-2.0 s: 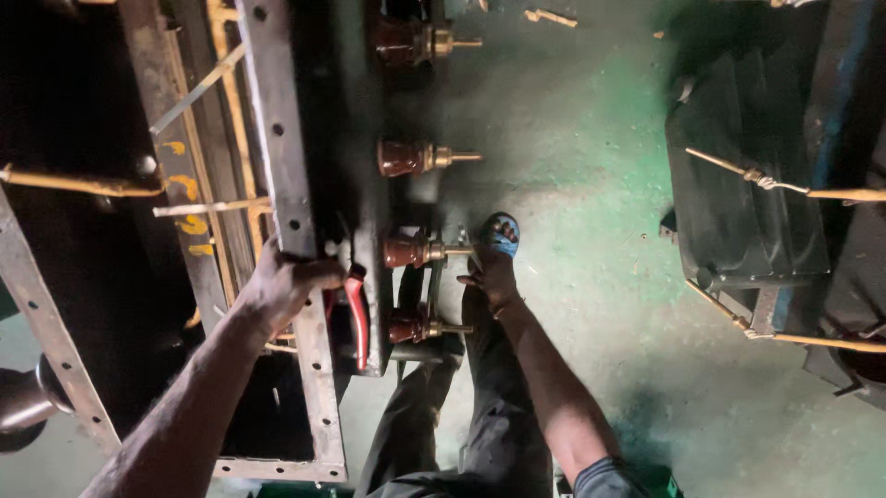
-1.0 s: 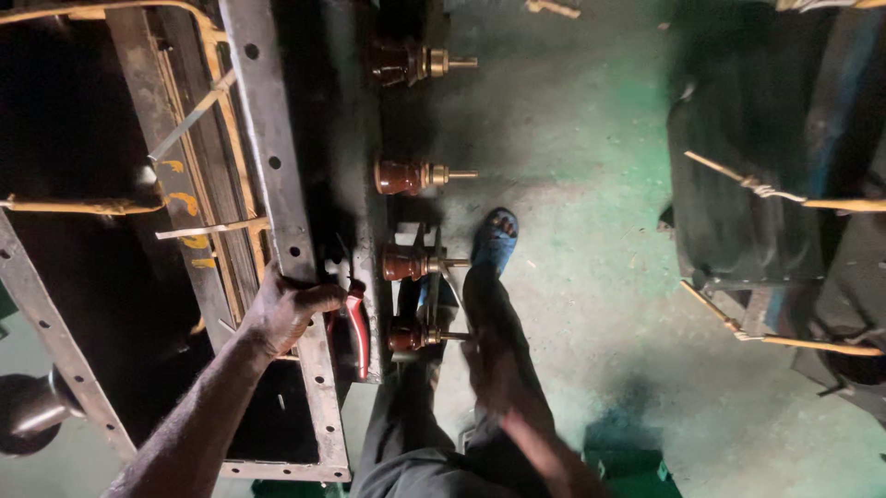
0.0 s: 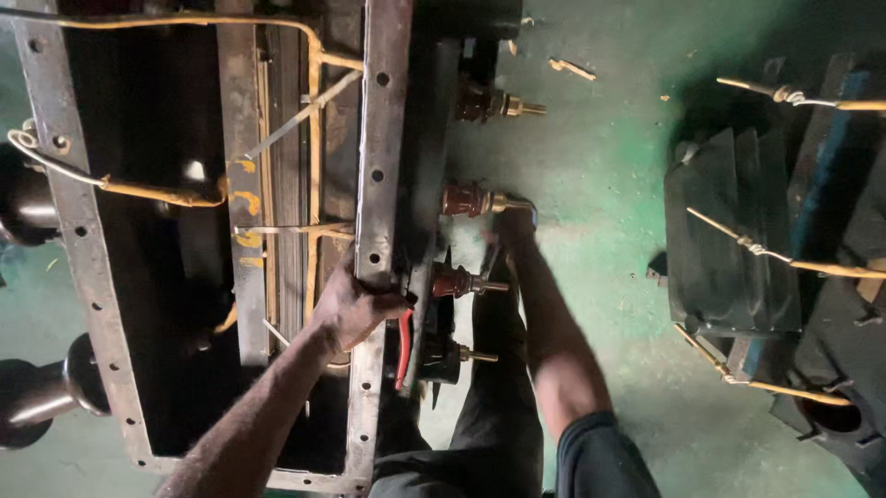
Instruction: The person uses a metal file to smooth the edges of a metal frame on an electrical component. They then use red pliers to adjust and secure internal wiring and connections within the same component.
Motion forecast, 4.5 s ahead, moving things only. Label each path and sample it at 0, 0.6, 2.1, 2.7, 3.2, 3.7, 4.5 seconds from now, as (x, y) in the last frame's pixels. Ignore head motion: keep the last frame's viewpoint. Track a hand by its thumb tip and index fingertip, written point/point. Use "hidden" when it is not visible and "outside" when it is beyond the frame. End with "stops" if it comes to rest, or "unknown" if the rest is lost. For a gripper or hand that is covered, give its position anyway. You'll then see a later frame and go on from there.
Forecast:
steel open-ended wrench: (496, 235) (489, 336) (494, 332) (482, 323) (502, 250) (503, 346) (493, 308)
left hand: (393, 278)/(378, 240) (409, 296)/(402, 257) (406, 298)/(402, 267) (406, 303)/(393, 255) (406, 295)/(398, 250) (404, 304)/(400, 262) (402, 309)/(394, 278)
right hand: (487, 206)/(488, 196) (487, 372)/(489, 363) (491, 363)/(493, 353) (491, 355)/(494, 342) (508, 168)/(522, 178) (530, 369)/(528, 355) (501, 281)/(502, 265)

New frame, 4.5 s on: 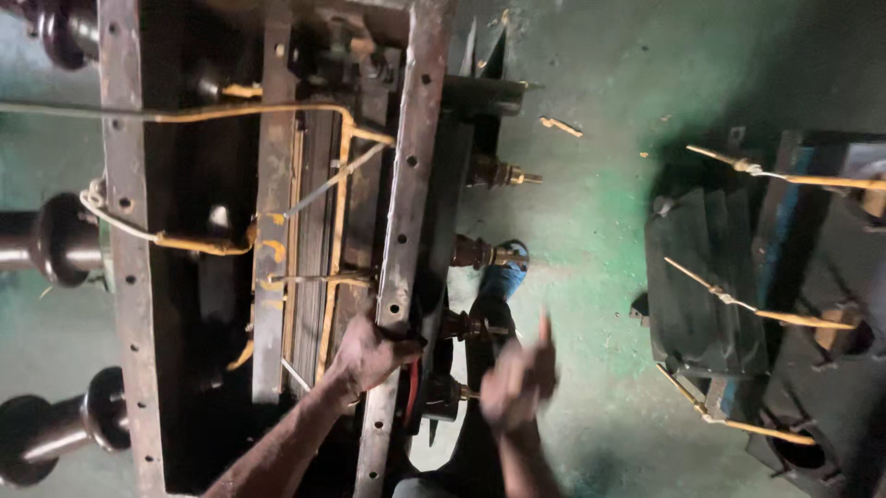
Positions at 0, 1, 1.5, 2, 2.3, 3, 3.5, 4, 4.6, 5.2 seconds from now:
steel open-ended wrench: (498, 353) (490, 390) (488, 382) (500, 306) (551, 326) (526, 311) (535, 265) (506, 293) (527, 271) (508, 301)
left hand: (412, 348)/(405, 319) (415, 346)/(417, 325) (415, 348)/(414, 340) (418, 338)/(405, 298) (426, 262)/(398, 223) (425, 254)/(417, 228) (430, 264)/(410, 233) stops
right hand: (506, 329)/(506, 314) (489, 428)/(493, 415) (498, 417)/(483, 407) (518, 267)/(510, 279) (587, 312)/(574, 311) (539, 335)/(540, 320) (554, 221)/(555, 236) (509, 268)/(507, 263) (550, 261)/(547, 270) (510, 304)/(498, 296)

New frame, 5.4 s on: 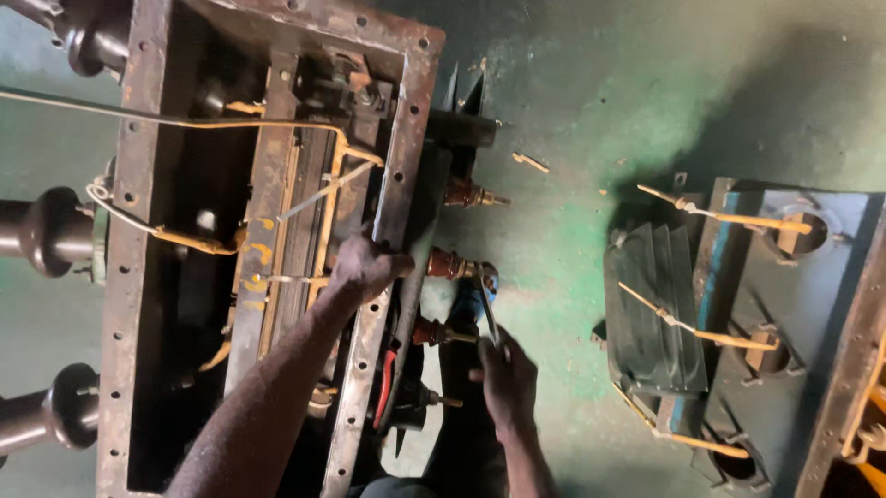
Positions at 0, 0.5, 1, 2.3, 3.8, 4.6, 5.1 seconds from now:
steel open-ended wrench: (489, 313) (506, 284) (480, 235) (497, 228) (496, 235) (504, 314) (476, 302)
left hand: (407, 263)/(390, 234) (406, 276)/(398, 268) (407, 260)/(396, 258) (414, 273)/(402, 260) (416, 273)/(394, 244) stops
right hand: (486, 337)/(484, 329) (527, 257)/(522, 264) (495, 207)/(492, 208) (508, 160)/(518, 167) (509, 175)/(512, 186) (539, 330)/(530, 320) (476, 338)/(474, 329)

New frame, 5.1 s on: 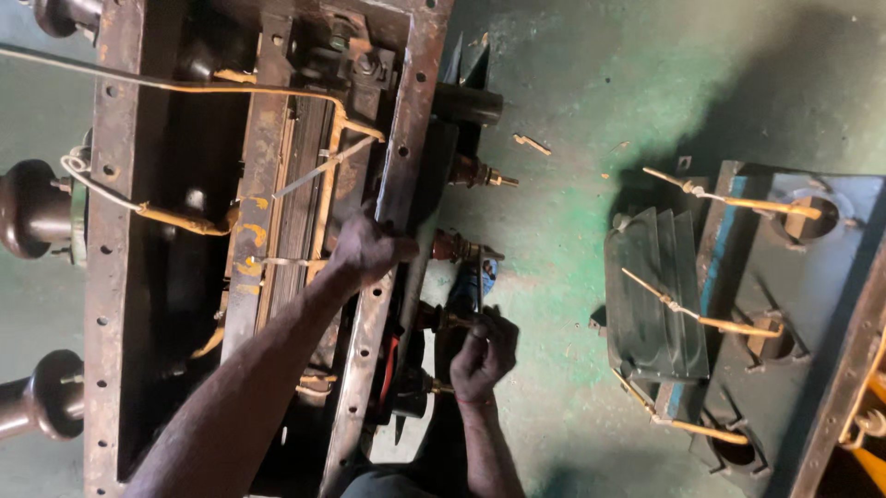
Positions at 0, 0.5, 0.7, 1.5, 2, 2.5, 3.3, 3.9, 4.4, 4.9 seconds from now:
steel open-ended wrench: (480, 290) (505, 213) (499, 210) (508, 208) (517, 210) (505, 213) (522, 141) (507, 246) (534, 136) (493, 241)
left hand: (413, 255)/(395, 224) (412, 262)/(399, 235) (418, 253)/(401, 224) (425, 177)/(409, 139) (425, 172)/(410, 143) (422, 178)/(409, 145) (415, 184)/(403, 150) (414, 185)/(422, 169) (419, 173)/(408, 142) (424, 177)/(406, 155)
right hand: (480, 328)/(477, 318) (540, 169)/(520, 193) (521, 148)/(514, 183) (514, 246)/(518, 227) (512, 248)/(520, 226) (489, 258)/(498, 231) (542, 88)/(538, 88) (505, 277)/(512, 258) (566, 74)/(565, 81) (501, 257)/(492, 253)

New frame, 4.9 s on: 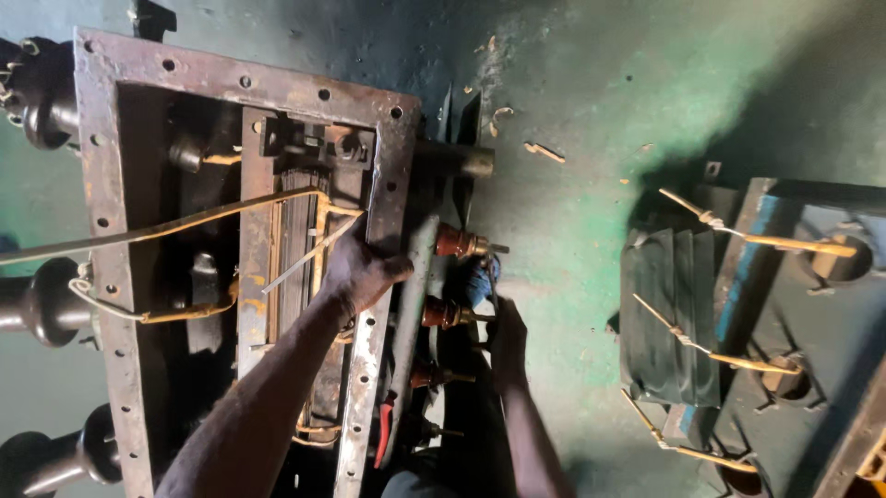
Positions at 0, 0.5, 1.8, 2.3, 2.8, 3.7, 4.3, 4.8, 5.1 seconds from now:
steel open-ended wrench: (493, 288) (485, 288) (500, 302) (482, 298) (485, 292) (494, 186) (548, 257) (496, 290) (490, 287)
left hand: (407, 267)/(392, 238) (408, 275)/(393, 244) (407, 265)/(401, 243) (410, 273)/(397, 230) (415, 270)/(397, 225) (409, 268)/(381, 213) (419, 269)/(399, 221) (417, 270)/(392, 217) (417, 269)/(388, 215)
right hand: (500, 306)/(492, 299) (482, 327)/(489, 309) (490, 355)/(490, 333) (469, 337)/(464, 312) (472, 320)/(475, 295) (508, 80)/(518, 90) (595, 272)/(586, 266) (515, 317)/(512, 298) (523, 303)/(509, 297)

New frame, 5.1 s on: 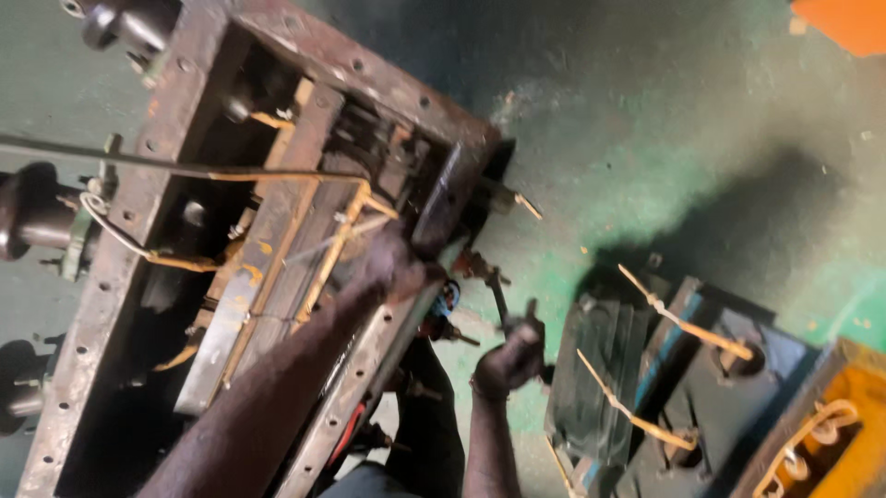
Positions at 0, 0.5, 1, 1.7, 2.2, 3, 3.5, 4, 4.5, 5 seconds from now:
steel open-ended wrench: (503, 307) (506, 247) (542, 302) (496, 310) (507, 294) (463, 342) (413, 333) (401, 352) (413, 327) hidden
red-handled pliers: (350, 426) (350, 426) (350, 426) (350, 426) (350, 426) (350, 426) (350, 426) (350, 426) (356, 433) (367, 439)
left hand: (441, 274)/(420, 218) (442, 277)/(426, 229) (439, 274)/(423, 223) (433, 236)/(416, 217) (435, 278)/(416, 219) (363, 480)/(328, 447) outside outside outside outside
right hand: (531, 327)/(515, 320) (532, 168)/(524, 186) (573, 309)/(567, 305) (504, 337)/(500, 316) (531, 309)/(519, 310) (527, 287)/(503, 298) (430, 310)/(442, 276) (382, 347)/(406, 339) (345, 414)/(357, 391) (348, 433)/(363, 416)

